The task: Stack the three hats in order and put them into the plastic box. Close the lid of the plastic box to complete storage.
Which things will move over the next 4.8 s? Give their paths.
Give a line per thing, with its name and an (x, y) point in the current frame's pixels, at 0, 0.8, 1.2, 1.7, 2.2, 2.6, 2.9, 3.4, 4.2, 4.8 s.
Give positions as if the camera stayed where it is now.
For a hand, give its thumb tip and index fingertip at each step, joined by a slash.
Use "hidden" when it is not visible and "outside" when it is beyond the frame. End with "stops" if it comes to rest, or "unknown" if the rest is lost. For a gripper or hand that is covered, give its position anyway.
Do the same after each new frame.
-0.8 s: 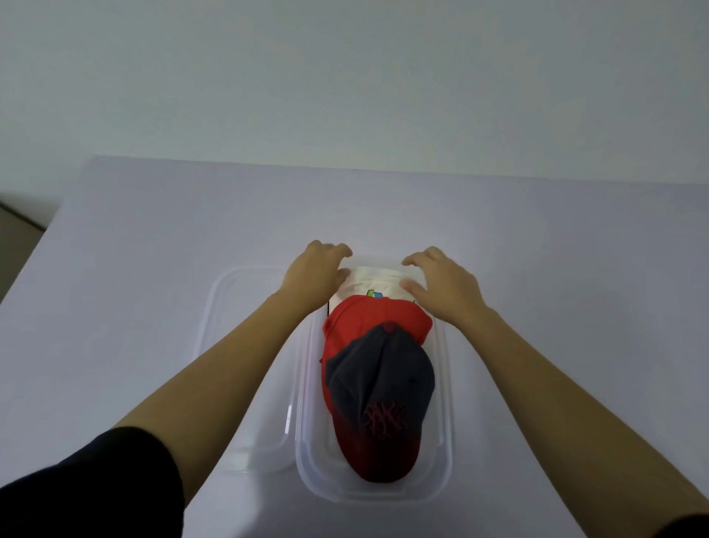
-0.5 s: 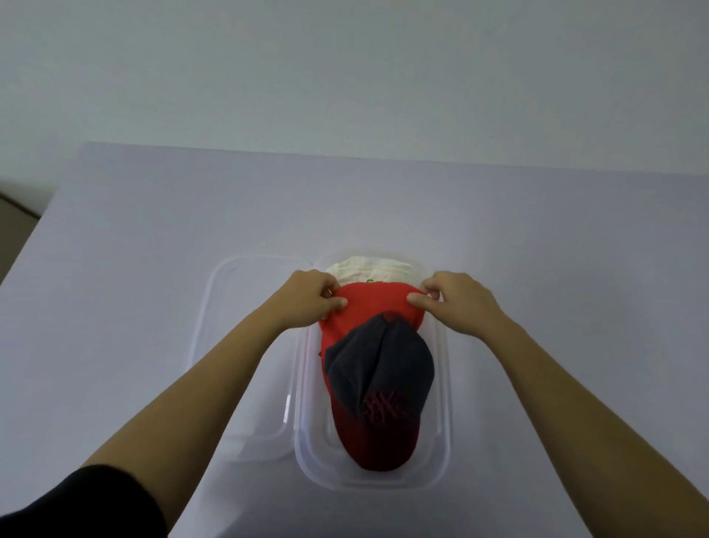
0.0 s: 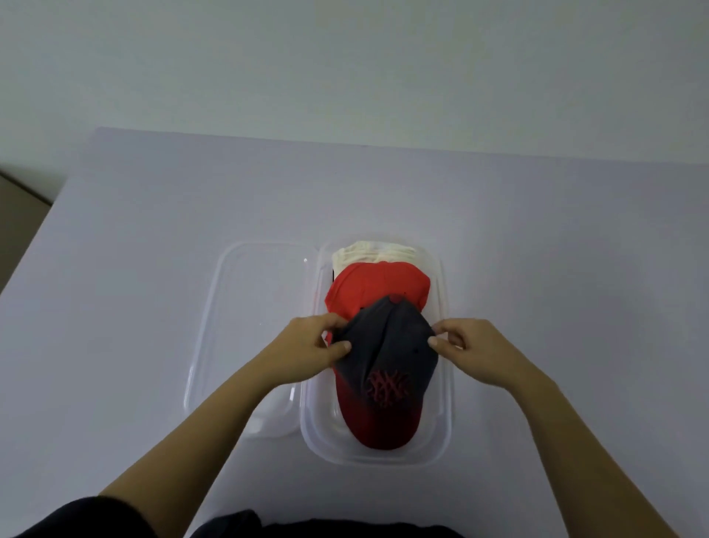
clear plastic lid: (253, 335) (256, 336) (240, 333) (343, 348) (376, 356) (375, 348) (375, 349) (374, 343) (425, 258) (439, 197)
clear plastic box with caps: (378, 351) (378, 351) (378, 351) (378, 351) (378, 351) (378, 351) (378, 351) (374, 350) (424, 264) (438, 204)
left hand: (345, 342)/(348, 338) (231, 345)/(195, 345) (193, 332)/(164, 317) (274, 337)/(255, 276) (327, 324)/(306, 290) (326, 315)/(308, 282) (325, 318)/(307, 287) (327, 322)/(309, 290) (380, 248)/(356, 230) (400, 187)/(376, 178)
right hand: (427, 336)/(426, 339) (436, 369)/(443, 348) (435, 370)/(436, 350) (441, 298)/(441, 272) (431, 339)/(452, 309) (429, 331)/(450, 305) (428, 332)/(448, 305) (424, 334)/(447, 308) (467, 272)/(494, 257) (476, 204)/(498, 195)

